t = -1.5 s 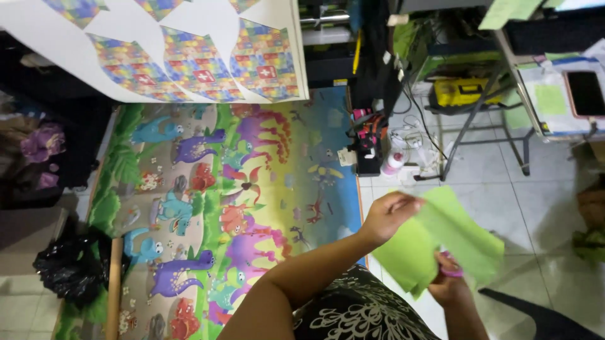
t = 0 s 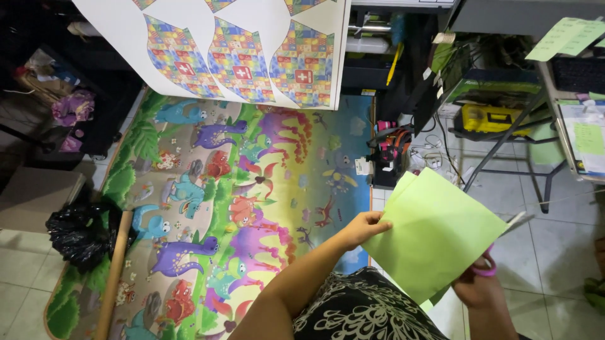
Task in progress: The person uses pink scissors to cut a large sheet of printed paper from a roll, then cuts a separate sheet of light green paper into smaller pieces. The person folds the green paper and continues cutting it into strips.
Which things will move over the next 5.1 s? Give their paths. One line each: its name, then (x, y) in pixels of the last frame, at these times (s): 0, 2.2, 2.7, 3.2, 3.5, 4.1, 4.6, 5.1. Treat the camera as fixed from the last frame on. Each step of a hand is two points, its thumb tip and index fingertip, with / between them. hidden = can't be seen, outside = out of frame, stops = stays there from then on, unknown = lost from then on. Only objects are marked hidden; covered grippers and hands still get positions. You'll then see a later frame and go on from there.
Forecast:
pink-handled scissors: (492, 249) (408, 303) (406, 306) (439, 268) (451, 246) (455, 206) (471, 120) (490, 93)
stack of light green paper: (433, 234) hidden hidden (347, 257) (375, 220) (402, 185) (424, 125) (455, 95)
single light green paper sheet: hidden (416, 292) (415, 291) (424, 257) (414, 233) (402, 197) hidden hidden
right hand: (465, 243)/(456, 238) (401, 304)/(405, 307) (401, 304)/(395, 304) (422, 272)/(425, 275) (429, 253)/(432, 250) (423, 209)/(441, 212) (428, 140)/(436, 132) (457, 113)/(466, 113)

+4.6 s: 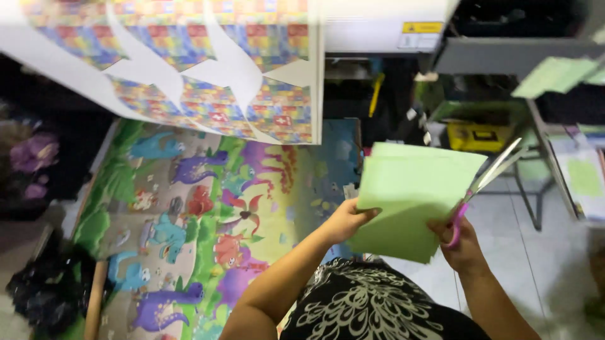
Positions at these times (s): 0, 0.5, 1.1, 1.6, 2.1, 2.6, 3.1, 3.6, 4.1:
pink-handled scissors: (467, 197) (483, 153) (483, 121) (476, 123) (464, 119) (401, 140) (416, 169) (520, 246) outside
stack of light green paper: (414, 200) (445, 156) (462, 104) (443, 83) (395, 108) (339, 128) (348, 184) (434, 218) (568, 236)
left hand: (376, 213)/(379, 207) (403, 167)/(407, 164) (417, 117)/(418, 115) (415, 105)/(415, 104) (381, 129)/(381, 131) (342, 159)/(338, 155) (307, 200)/(309, 193) (399, 225)/(399, 223) (518, 236)/(517, 228)
right hand: (420, 220)/(427, 207) (448, 174)/(458, 175) (452, 129)/(468, 128) (450, 126)/(462, 127) (434, 147)/(438, 140) (376, 170)/(378, 163) (381, 198)/(392, 184) (472, 247)/(491, 248) outside

